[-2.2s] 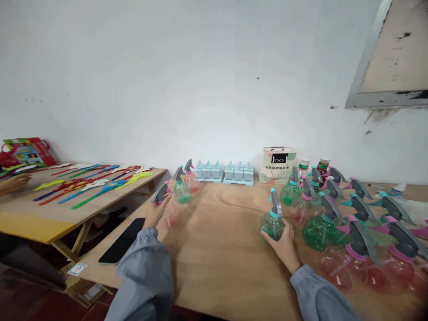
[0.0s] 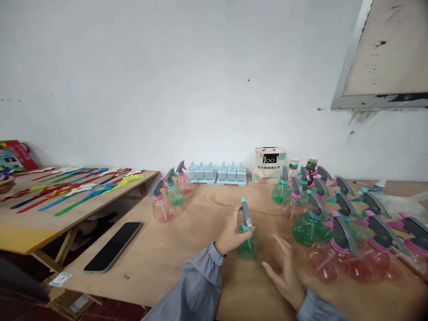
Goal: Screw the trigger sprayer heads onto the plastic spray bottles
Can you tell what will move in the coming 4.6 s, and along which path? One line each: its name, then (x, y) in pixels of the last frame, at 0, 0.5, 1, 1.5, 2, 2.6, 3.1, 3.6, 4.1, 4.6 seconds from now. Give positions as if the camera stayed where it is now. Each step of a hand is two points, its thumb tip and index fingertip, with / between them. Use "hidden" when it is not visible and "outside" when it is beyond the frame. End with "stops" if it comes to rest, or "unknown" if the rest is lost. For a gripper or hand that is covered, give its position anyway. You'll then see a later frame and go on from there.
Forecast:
green spray bottle: (246, 238) (236, 238) (233, 235) (234, 240) (234, 241) (236, 237) (202, 235) (162, 233) (142, 229) (148, 225)
pink spray bottle: (332, 256) (300, 249) (275, 243) (266, 222) stops
left hand: (252, 229)/(245, 205) (240, 220)/(238, 203) (229, 200)/(237, 202) (234, 209)/(235, 210) (236, 214)/(238, 211) (234, 214)/(238, 208) unknown

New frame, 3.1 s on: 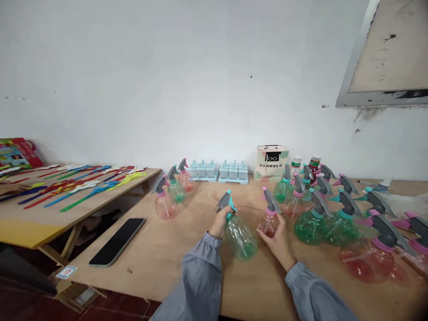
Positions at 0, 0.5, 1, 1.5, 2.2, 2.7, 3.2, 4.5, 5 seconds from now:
green spray bottle: (202, 232) (164, 229) (145, 225) (152, 222) stops
pink spray bottle: (268, 220) (269, 220) (270, 220) (269, 220) (268, 222) (255, 222) (238, 226) (245, 239) (243, 242)
green spray bottle: (310, 224) (310, 224) (310, 224) (310, 224) (310, 224) (310, 224) (312, 222) (272, 218) (272, 218)
right hand: (259, 228)/(276, 212) (260, 228)/(276, 212) (260, 228)/(277, 212) (259, 228)/(277, 212) (259, 229)/(275, 213) (260, 236)/(259, 219) (307, 217)/(334, 213) (266, 227)/(282, 210) (266, 227)/(281, 211)

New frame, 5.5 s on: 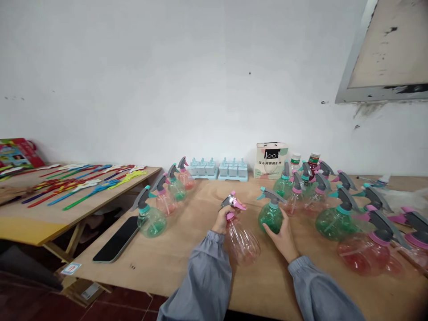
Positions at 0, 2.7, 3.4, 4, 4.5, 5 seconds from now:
pink spray bottle: (241, 237) (200, 175) stops
green spray bottle: (271, 214) (266, 215) (237, 218) (237, 229) stops
pink spray bottle: (294, 200) (294, 200) (294, 200) (282, 207) (272, 212) (269, 214)
right hand: (265, 223)/(280, 207) (262, 224)/(275, 209) (276, 209)/(292, 197) (273, 212)/(290, 201) (264, 220)/(278, 205) (261, 222)/(275, 206)

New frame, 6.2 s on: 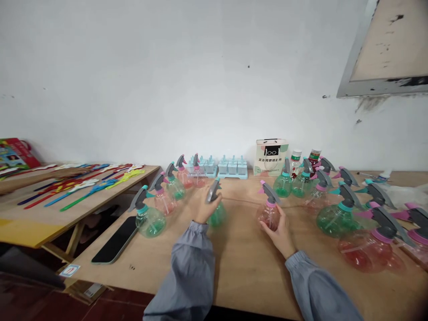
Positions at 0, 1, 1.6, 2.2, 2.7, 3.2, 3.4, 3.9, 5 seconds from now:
green spray bottle: (215, 209) (190, 191) (191, 187) stops
pink spray bottle: (270, 212) (269, 213) (268, 215) (266, 215) (249, 218) (235, 218) (232, 224) (236, 229) (234, 231)
green spray bottle: (283, 183) (283, 183) (283, 183) (283, 183) (283, 183) (282, 183) (281, 185) (273, 213) (273, 214)
left hand: (221, 195)/(220, 187) (195, 190)/(184, 181) (198, 185)/(184, 177) (197, 187)/(185, 177) (256, 214)/(240, 190) (230, 196)/(226, 184) (227, 196)/(231, 188) (233, 203)/(238, 196) (234, 209)/(239, 205)
right hand: (262, 221)/(276, 205) (262, 221)/(276, 205) (261, 223)/(275, 206) (262, 223)/(273, 207) (243, 230)/(254, 211) (277, 176)/(292, 173) (274, 183)/(287, 179) (268, 214)/(277, 204) (268, 216)/(277, 205)

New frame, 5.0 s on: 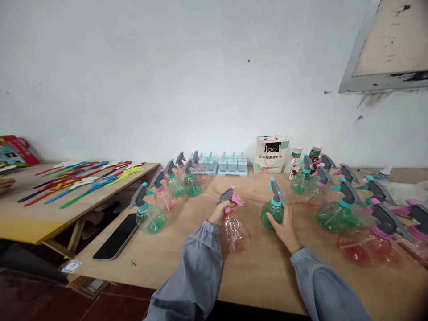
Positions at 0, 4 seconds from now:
pink spray bottle: (234, 227) (181, 196)
green spray bottle: (273, 210) (230, 223)
left hand: (235, 205)/(239, 201) (230, 197)/(235, 192)

